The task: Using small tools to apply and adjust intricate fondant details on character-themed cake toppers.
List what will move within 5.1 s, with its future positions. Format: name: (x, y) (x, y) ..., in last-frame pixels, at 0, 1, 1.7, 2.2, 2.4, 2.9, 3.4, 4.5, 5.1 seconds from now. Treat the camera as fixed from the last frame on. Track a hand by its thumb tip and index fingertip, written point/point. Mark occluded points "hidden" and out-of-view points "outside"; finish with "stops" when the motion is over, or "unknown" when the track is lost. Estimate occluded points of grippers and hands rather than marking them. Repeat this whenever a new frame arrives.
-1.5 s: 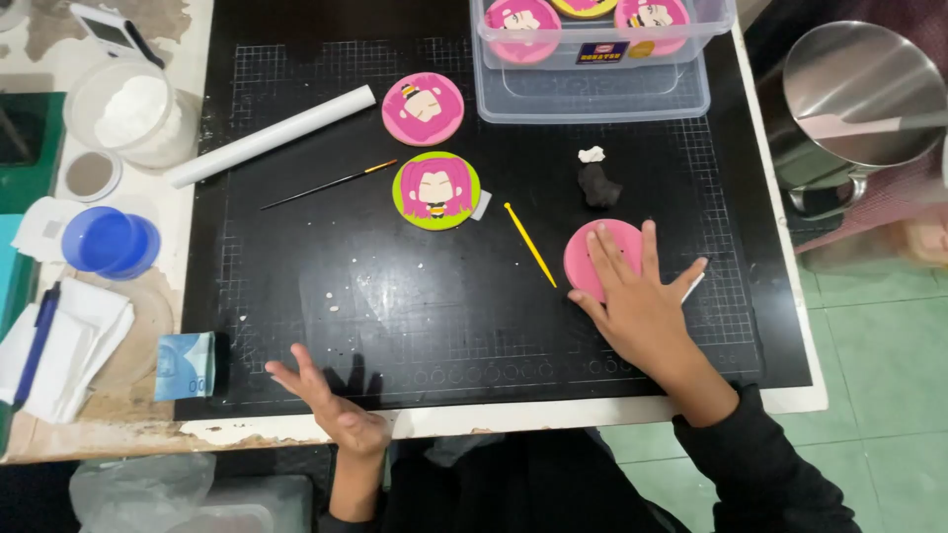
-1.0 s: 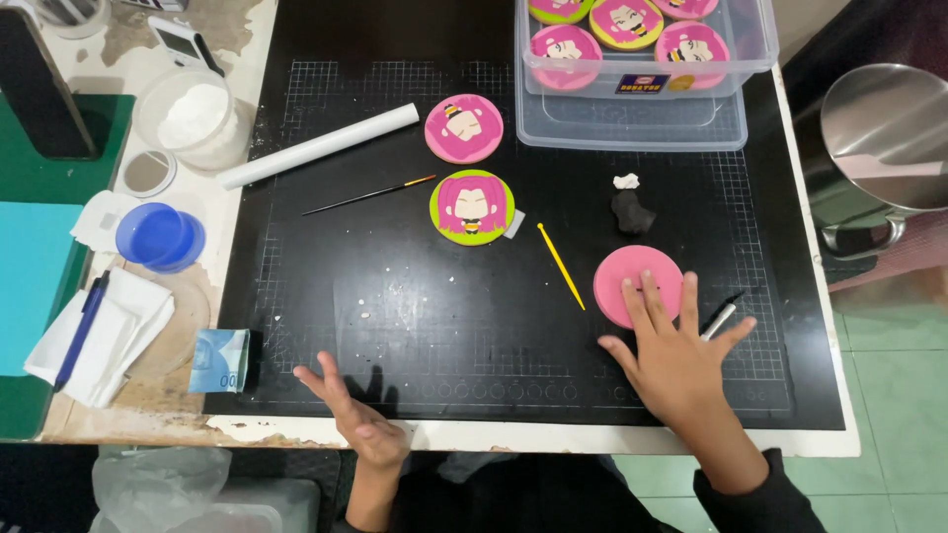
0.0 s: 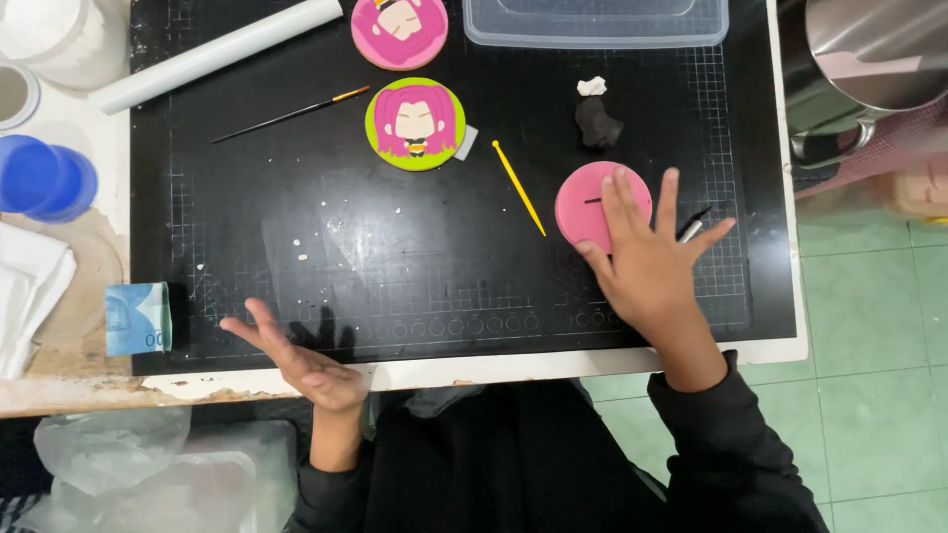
thin black fondant strand: (598, 200) (603, 202) (608, 210) (610, 227) (603, 204) (602, 201) (613, 209) (606, 218) (609, 211)
left hand: (308, 384)/(258, 325) (308, 382)/(263, 322) (302, 390)/(250, 335) (292, 396)/(240, 347) (288, 397)/(235, 350) (285, 402)/(233, 353) (292, 394)/(245, 344) (304, 381)/(270, 340) (295, 387)/(258, 344)
right hand: (581, 241)/(608, 181) (578, 253)/(593, 199) (583, 260)/(593, 213) (582, 285)/(611, 231) (570, 236)/(587, 187) (577, 231)/(584, 186) (573, 267)/(586, 219) (586, 297)/(603, 238) (569, 265)/(599, 212)

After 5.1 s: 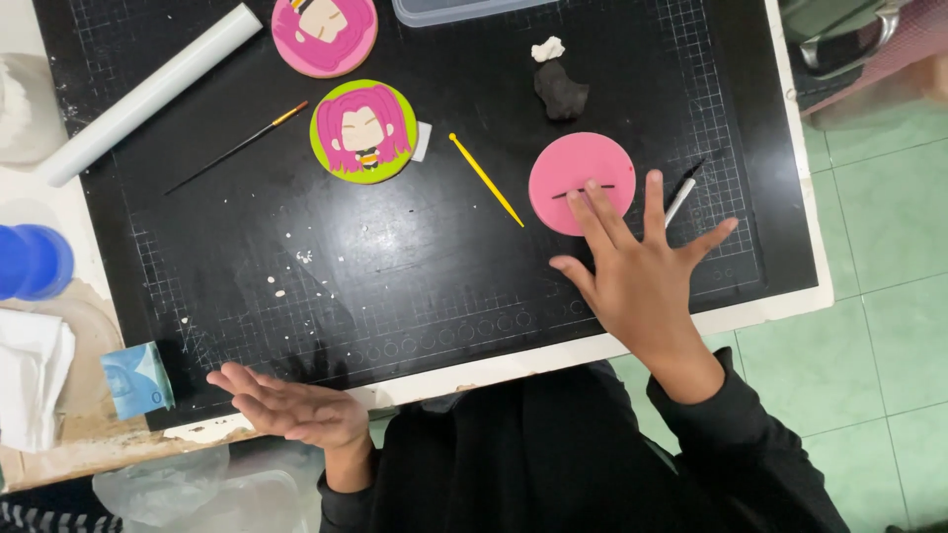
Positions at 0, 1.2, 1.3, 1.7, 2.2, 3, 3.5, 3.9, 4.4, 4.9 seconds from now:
thin black fondant strand: (584, 191) (591, 183) (592, 181) (590, 183) (590, 179) (588, 171) (594, 184) (590, 185) (584, 170) (589, 180)
left hand: (285, 433)/(235, 401) (283, 443)/(232, 399) (282, 441)/(230, 397) (282, 442)/(231, 394) (280, 439)/(232, 400) (283, 440)/(234, 398) (287, 439)/(230, 410) (293, 433)/(230, 414) (285, 441)/(221, 423) (285, 443)/(227, 417)
right hand: (549, 258)/(574, 193) (624, 179)/(620, 183) (622, 169)/(623, 174) (583, 214)/(582, 155) (552, 236)/(556, 174) (552, 226)/(550, 168) (557, 260)/(565, 205) (554, 260)/(561, 207) (535, 236)/(539, 177) (551, 253)/(552, 194)

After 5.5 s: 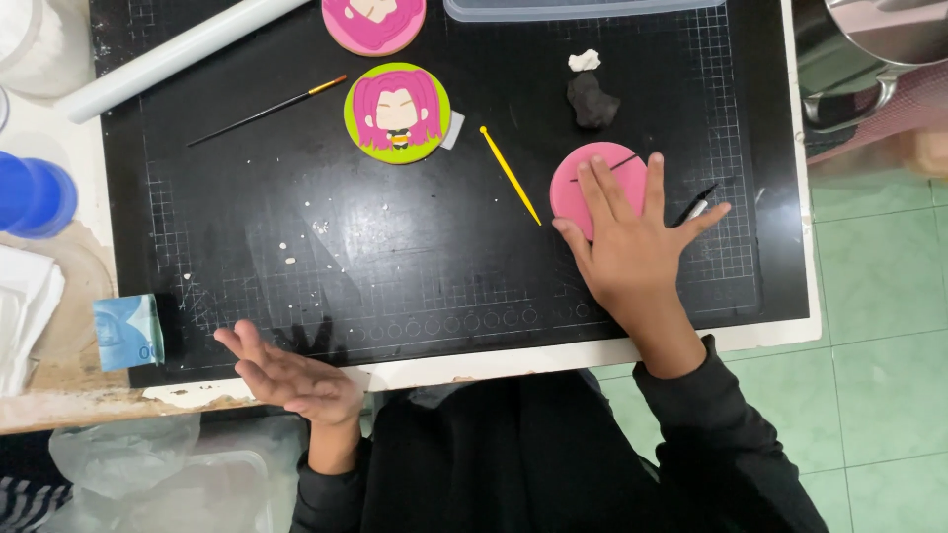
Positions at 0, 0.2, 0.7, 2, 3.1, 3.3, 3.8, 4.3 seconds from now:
thin black fondant strand: (607, 169) (612, 187) (606, 174) (606, 184) (610, 190) (609, 180) (609, 200) (605, 181)
right hand: (562, 217)/(585, 165) (569, 254)/(594, 200) (572, 228)/(584, 174) (560, 251)/(576, 199) (559, 253)/(573, 198) (556, 245)/(571, 187) (556, 275)/(573, 216) (549, 233)/(570, 174)

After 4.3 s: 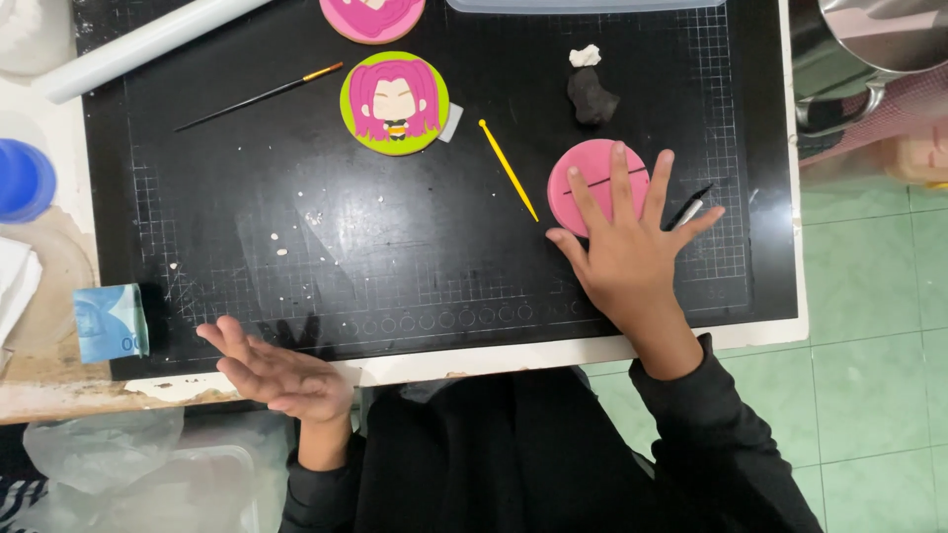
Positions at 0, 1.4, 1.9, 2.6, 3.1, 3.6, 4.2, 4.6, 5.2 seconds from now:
right hand: (548, 230)/(571, 171) (551, 247)/(566, 192) (565, 226)/(583, 164) (552, 237)/(566, 180) (559, 295)/(586, 226) (547, 266)/(573, 200) (545, 237)/(560, 181) (580, 268)/(594, 212) (555, 246)/(575, 185)

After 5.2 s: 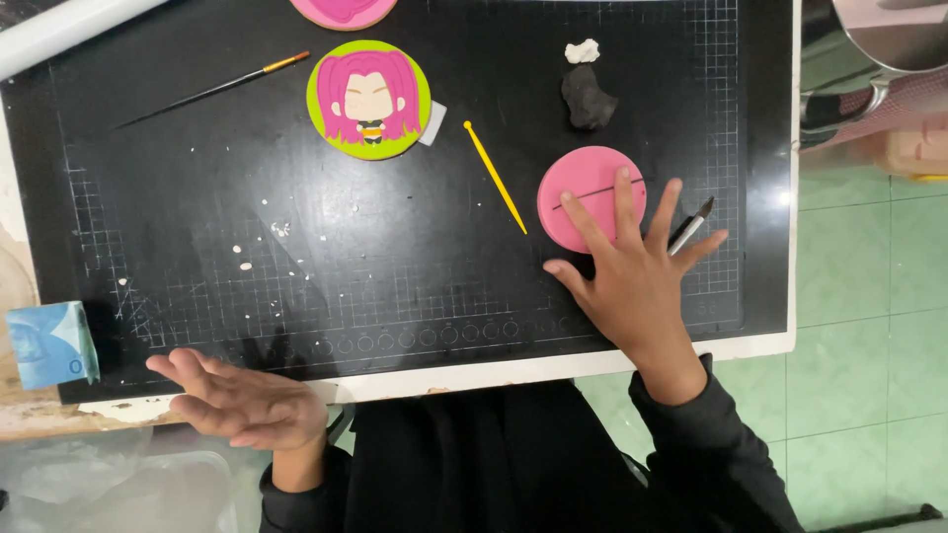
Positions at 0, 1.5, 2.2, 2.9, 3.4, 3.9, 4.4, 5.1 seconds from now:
green cake topper with pink-haired character: (369, 99) (378, 97) (445, 305) stops
silver craft knife: (683, 237) (683, 237) (683, 237) (658, 268) (703, 285) (541, 368) stops
left hand: (235, 434)/(175, 405) (424, 155)/(359, 25) (484, 351)/(448, 273) (460, 350)/(407, 291) (455, 362)/(393, 298) (444, 353)/(399, 332) (438, 347)/(393, 337) (440, 348)/(394, 346)
right hand: (543, 264)/(565, 199) (555, 265)/(565, 205) (496, 207)/(491, 196) (701, 252)/(681, 231) (695, 279)/(701, 279) (484, 338)/(508, 360) (470, 320)/(497, 337) (469, 318)/(492, 339)

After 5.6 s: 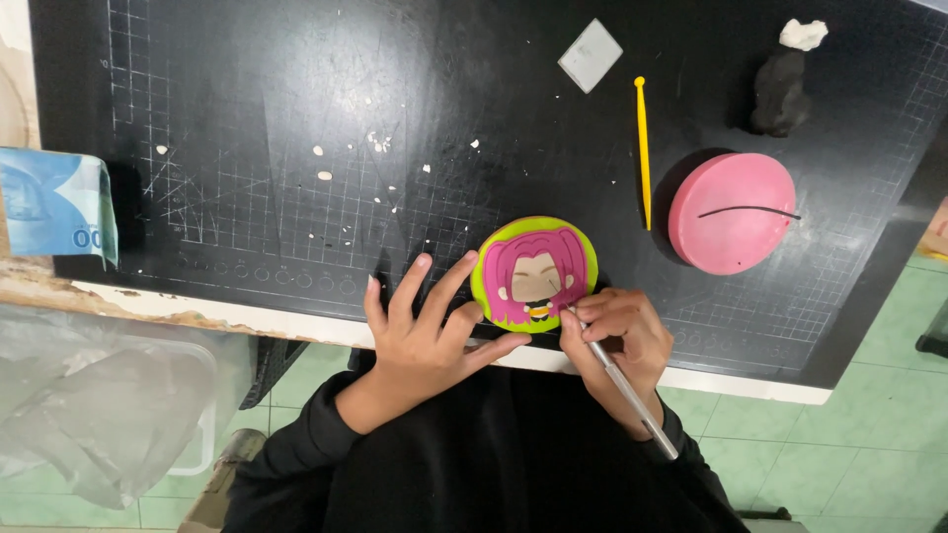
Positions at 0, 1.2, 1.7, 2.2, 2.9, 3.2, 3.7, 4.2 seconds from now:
green cake topper with pink-haired character: (535, 274) (534, 279) (535, 278) (534, 279) (535, 279) (534, 282) (535, 300) (535, 300)
silver craft knife: (618, 378) (598, 393) (589, 392) (601, 391) (601, 394) (606, 403) (616, 422) (690, 307)
left hand: (522, 330)/(473, 315) (495, 338)/(477, 327) (496, 334)/(477, 333) (496, 324)/(479, 327) (496, 324)/(481, 325) (496, 328)/(481, 327) (494, 348)/(488, 345) (378, 272)/(386, 255)
right hand: (561, 311)/(586, 342) (543, 329)/(564, 358) (532, 321)/(553, 351) (537, 323)/(565, 352) (536, 324)/(559, 348) (533, 333)/(560, 356) (521, 375)/(549, 383) (607, 269)/(643, 229)

